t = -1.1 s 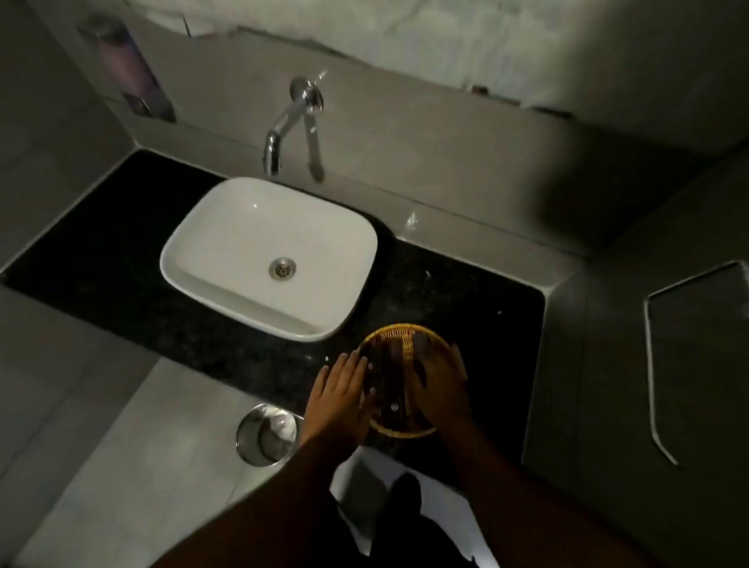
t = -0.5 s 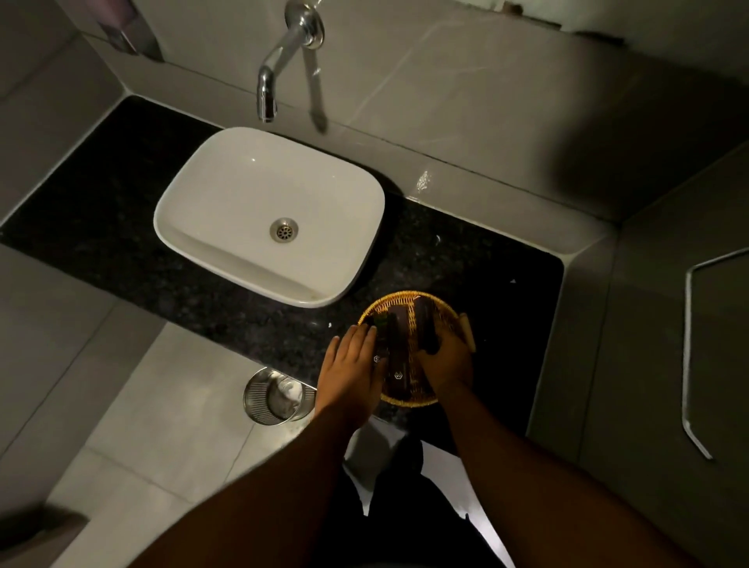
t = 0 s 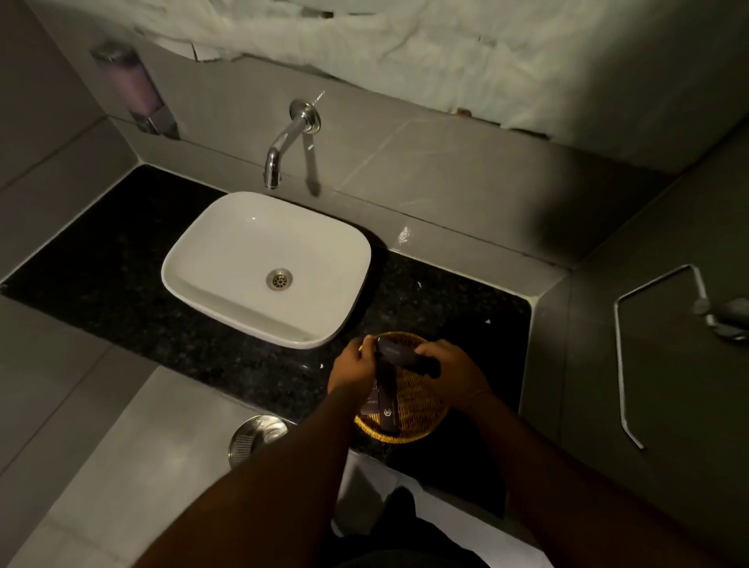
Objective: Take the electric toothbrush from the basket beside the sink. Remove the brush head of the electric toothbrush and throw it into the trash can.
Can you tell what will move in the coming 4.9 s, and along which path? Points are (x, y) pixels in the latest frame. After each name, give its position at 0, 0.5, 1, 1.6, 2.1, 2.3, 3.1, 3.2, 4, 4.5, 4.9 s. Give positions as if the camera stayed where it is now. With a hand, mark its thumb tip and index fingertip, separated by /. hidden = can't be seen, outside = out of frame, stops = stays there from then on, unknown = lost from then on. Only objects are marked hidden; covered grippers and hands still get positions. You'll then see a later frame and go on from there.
long dark cardboard box: (405, 357) (402, 364) (388, 368) (380, 374) (369, 333) (386, 361) (325, 353) (325, 351) (239, 421) (209, 447) (220, 441)
white toothbrush: hidden hidden hidden hidden hidden hidden hidden hidden (355, 376) (352, 399) (332, 408)
small toothpaste tube: hidden hidden hidden hidden hidden hidden hidden hidden (376, 391) (370, 413) (348, 421)
left hand: (371, 337)/(372, 343) (364, 345)/(373, 355) (350, 347)/(360, 360) (331, 352)/(343, 371) (380, 343)/(376, 339) (393, 372)/(394, 344) (373, 398)/(362, 364) (371, 394)/(362, 363) (252, 412)/(230, 408) (216, 446)/(204, 444) (209, 459)/(199, 452)
right hand: (420, 373)/(415, 360) (421, 378)/(410, 365) (407, 385)/(396, 367) (398, 392)/(389, 372) (383, 324)/(382, 318) (382, 321)/(381, 340) (381, 372)/(368, 391) (385, 372)/(372, 396) (374, 360)/(369, 395) (364, 389)/(370, 395) (351, 395)/(345, 407)

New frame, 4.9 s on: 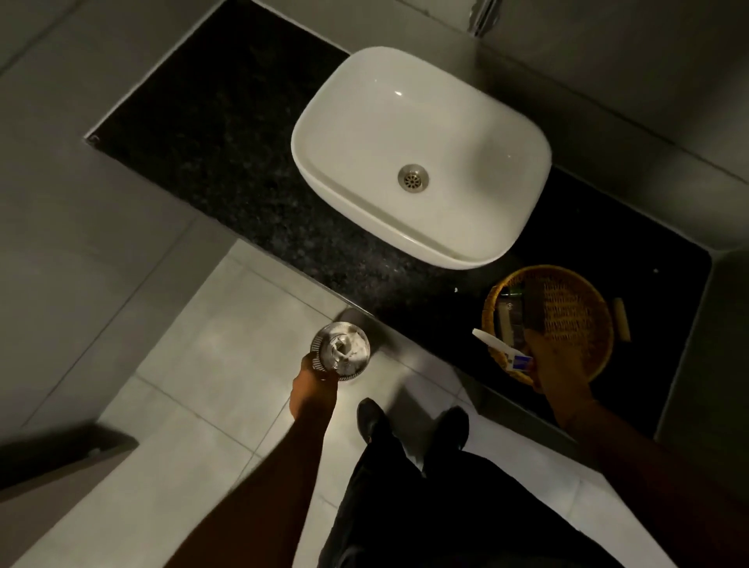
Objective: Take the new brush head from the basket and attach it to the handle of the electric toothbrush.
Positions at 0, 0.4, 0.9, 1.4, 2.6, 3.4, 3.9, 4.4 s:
white toothbrush: (499, 344) (489, 336) (546, 291) hidden (572, 320) (564, 331) (562, 336) (578, 337)
small toothpaste tube: (521, 363) (519, 352) hidden hidden (588, 351) (580, 327) (583, 331) (594, 327)
left hand: (332, 366)/(318, 356) (450, 336)/(446, 338) (588, 348)/(598, 331) (613, 343)/(611, 317) (570, 325)/(559, 336) (570, 328)/(549, 323) (561, 337)/(553, 331) (581, 326)/(564, 329)
right hand: (525, 335)/(520, 347) (547, 313)/(534, 341) (612, 310)/(594, 326) (612, 313)/(609, 327) (593, 337)/(594, 329) (588, 336)/(583, 332) (591, 341)/(589, 342) (594, 326)/(590, 335)

